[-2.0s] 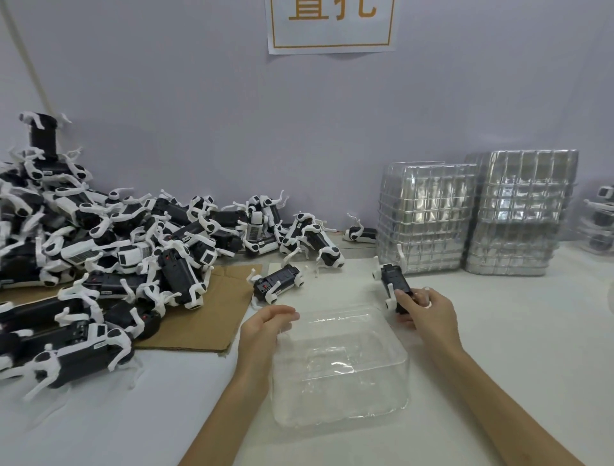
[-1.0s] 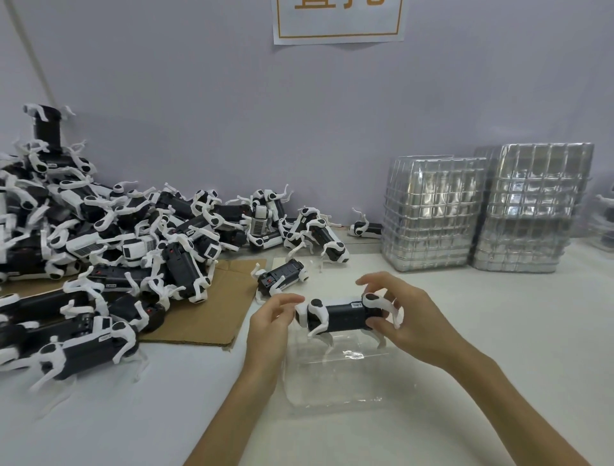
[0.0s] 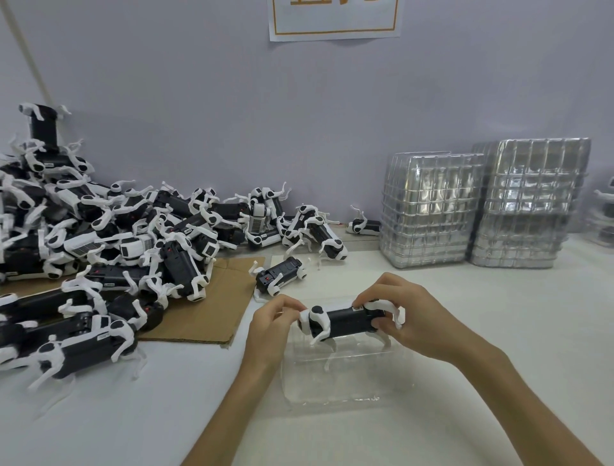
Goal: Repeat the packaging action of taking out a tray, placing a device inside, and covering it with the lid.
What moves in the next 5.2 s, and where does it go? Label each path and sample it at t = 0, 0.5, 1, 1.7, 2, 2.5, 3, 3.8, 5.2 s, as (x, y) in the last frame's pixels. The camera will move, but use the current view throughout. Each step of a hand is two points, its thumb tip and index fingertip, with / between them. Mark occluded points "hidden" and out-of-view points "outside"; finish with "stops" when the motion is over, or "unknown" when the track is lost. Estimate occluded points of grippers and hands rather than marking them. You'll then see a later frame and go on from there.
black and white robot dog toy: (345, 322) (347, 323) (346, 327) (336, 301) (338, 294) (335, 298) (327, 295) (348, 295) (354, 299)
clear plastic tray: (345, 354) (345, 352) (348, 351) (337, 307) (336, 300) (337, 307) (332, 305) (345, 305) (353, 318)
left hand: (300, 315)/(308, 313) (295, 313)/(306, 311) (302, 314)/(307, 310) (288, 280)/(287, 271) (310, 291)/(301, 283) (310, 303)/(292, 289) (310, 295)/(295, 298) (349, 315)/(310, 301) (303, 299)/(287, 274)
right hand: (374, 321)/(353, 309) (403, 311)/(361, 290) (371, 307)/(374, 315) (369, 286)/(362, 290) (376, 288)/(381, 256) (371, 301)/(376, 264) (363, 292)/(378, 270) (341, 316)/(352, 312) (355, 317)/(346, 309)

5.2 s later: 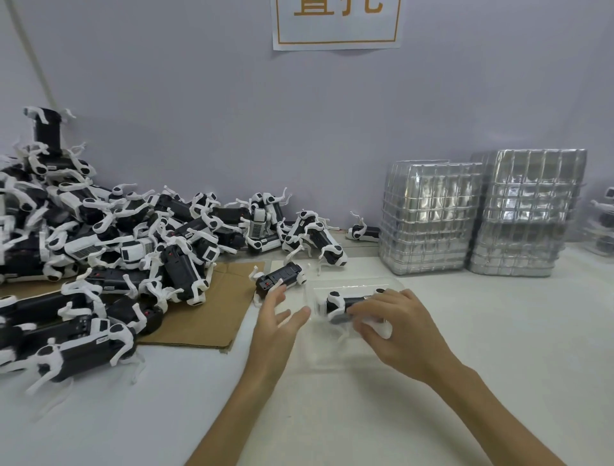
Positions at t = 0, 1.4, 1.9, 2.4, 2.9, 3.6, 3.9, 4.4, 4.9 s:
black and white robot dog toy: (353, 306) (583, 306) stops
clear plastic tray: (353, 325) (571, 310) stops
nested clear plastic trays: hidden hidden hidden hidden hidden (413, 109) (364, 274) (328, 297) (332, 291)
left hand: (304, 305)/(288, 280) (295, 322)/(294, 305) (312, 331)/(315, 319) (332, 348)/(336, 334) (331, 349)/(336, 333) (332, 348)/(336, 333) (336, 317)/(338, 307) (335, 322)/(344, 312) (334, 317)/(340, 321)
right hand: (355, 324)/(346, 316) (336, 307)/(356, 279) (530, 318)/(520, 300) (430, 217)/(428, 196) (406, 191)/(420, 163) (398, 142)/(417, 126) (360, 262)/(367, 247) (348, 322)/(351, 297) (342, 318)/(340, 306)

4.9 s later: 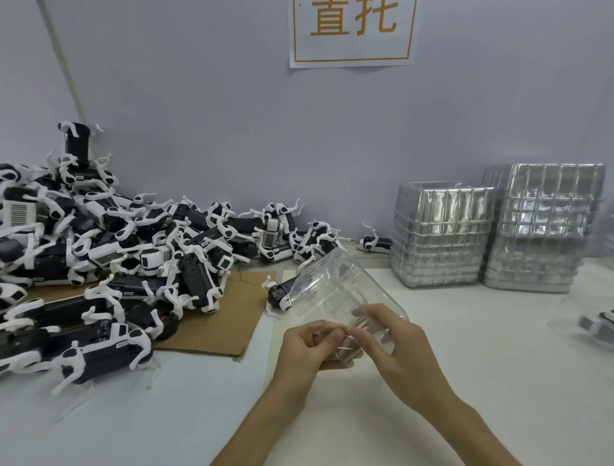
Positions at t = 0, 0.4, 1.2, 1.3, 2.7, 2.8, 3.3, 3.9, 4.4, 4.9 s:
black and white robot dog toy: (287, 291) (287, 291) (287, 291) (287, 291) (287, 291) (287, 291) (287, 291) (298, 286) (380, 266) (424, 277)
clear plastic tray: hidden hidden (327, 296) (318, 313) (318, 302) (342, 314) (340, 364) (337, 358) stops
nested clear plastic trays: (345, 303) (351, 296) (473, 263) (479, 271) (399, 301) (392, 298) stops
left hand: (346, 329)/(353, 332) (347, 324)/(353, 329) (300, 309)/(306, 316) (283, 299)/(291, 309) (303, 306)/(312, 313) (327, 319)/(333, 328) (259, 314)/(267, 308) (291, 283)/(292, 296) (350, 266)/(356, 274) (325, 285)/(345, 276)
right hand: (354, 329)/(353, 318) (363, 317)/(365, 308) (490, 265)/(478, 271) (487, 268)/(483, 270) (397, 308)/(391, 306) (376, 325)/(366, 313) (364, 369)/(347, 362) (398, 311)/(387, 312) (402, 293)/(402, 272) (426, 287)/(435, 262)

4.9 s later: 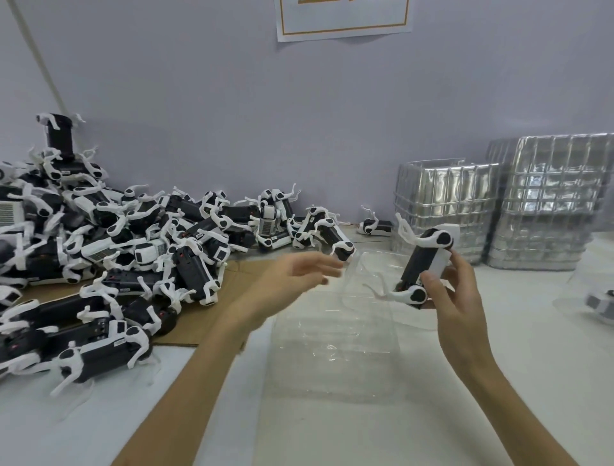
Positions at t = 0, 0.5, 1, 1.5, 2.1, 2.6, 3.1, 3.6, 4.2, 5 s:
black and white robot dog toy: (425, 263) (437, 264) (427, 272) (402, 277) (379, 279) (365, 316) (363, 321) (364, 323) (351, 291) (342, 296)
clear plastic tray: (335, 351) (321, 352) (326, 343) (349, 353) (357, 335) (358, 343) (361, 348) (360, 346) (349, 296) (344, 304)
left hand: (322, 276)/(342, 265) (283, 323)/(288, 330) (295, 308)/(300, 286) (304, 313)/(311, 311) (301, 323)/(315, 321) (304, 323)/(318, 324) (306, 323)/(320, 326) (305, 323)/(319, 324) (317, 310)/(288, 266) (327, 331)/(294, 289)
right hand: (427, 274)/(436, 247) (440, 271)/(447, 250) (444, 276)/(428, 269) (410, 295)/(411, 273) (395, 302)/(392, 270) (383, 319)/(360, 305) (382, 314)/(357, 307) (378, 313)/(365, 304) (393, 287)/(397, 253) (382, 299)/(388, 260)

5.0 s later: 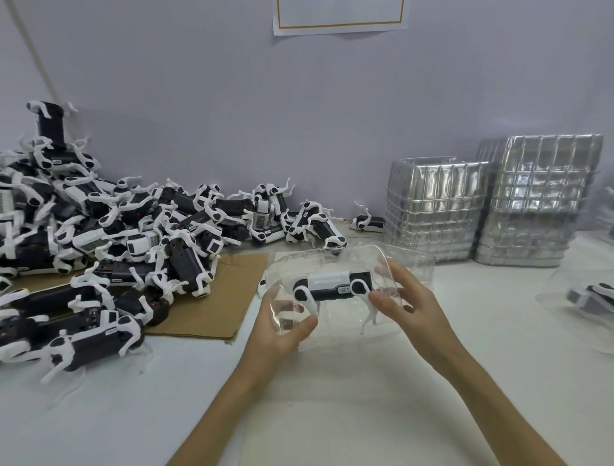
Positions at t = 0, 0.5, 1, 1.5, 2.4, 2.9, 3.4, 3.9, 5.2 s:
black and white robot dog toy: (332, 287) (331, 286) (330, 286) (335, 292) (331, 301) (334, 317) (337, 331) (430, 332) (559, 307)
clear plastic tray: (334, 294) (332, 294) (331, 293) (336, 299) (331, 310) (338, 332) (339, 349) (441, 347) (549, 319)
left hand: (317, 321)/(286, 281) (316, 319)/(283, 278) (317, 321)/(285, 274) (321, 320)/(280, 278) (298, 303)/(281, 278) (293, 294)/(284, 280) (293, 305)/(292, 294) (319, 320)/(335, 324) (309, 327)/(325, 330)
right hand: (371, 290)/(378, 253) (374, 288)/(380, 261) (367, 298)/(375, 259) (369, 293)/(383, 262) (363, 298)/(371, 270) (371, 292)/(371, 299) (331, 337)/(320, 298) (359, 373)/(334, 348) (482, 310)/(488, 291)

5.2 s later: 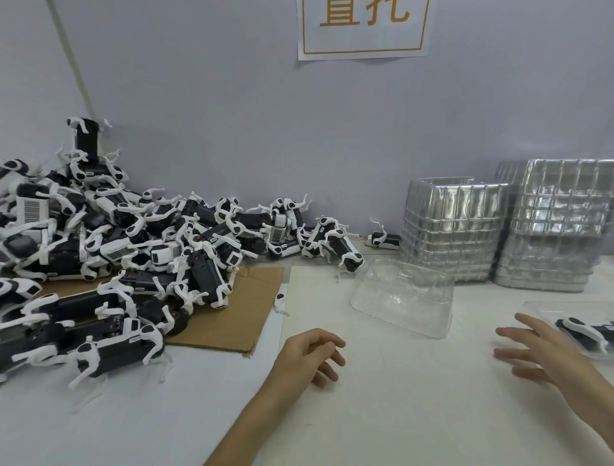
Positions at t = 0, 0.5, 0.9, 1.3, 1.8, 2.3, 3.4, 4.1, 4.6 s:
nested clear plastic trays: (403, 296) (403, 296) (363, 307) (336, 297) (337, 300) (335, 302) (448, 241) (442, 319) (442, 319)
clear plastic tray: hidden hidden hidden hidden hidden hidden (293, 289) (326, 318) (348, 332)
left hand: (329, 344)/(345, 348) (325, 345)/(341, 349) (323, 339)/(311, 325) (328, 320)/(344, 319) (331, 330)/(338, 331) (333, 330)/(336, 335) (284, 298)/(295, 307) (282, 295)/(297, 312) (312, 303)/(333, 321)
right hand: (505, 334)/(510, 315) (446, 310)/(443, 291) (361, 333)/(356, 316) (351, 319)/(351, 301) (340, 330)/(338, 312) (346, 332)/(338, 316) (450, 282)/(452, 254) (347, 338)/(344, 304) (345, 349)/(343, 314)

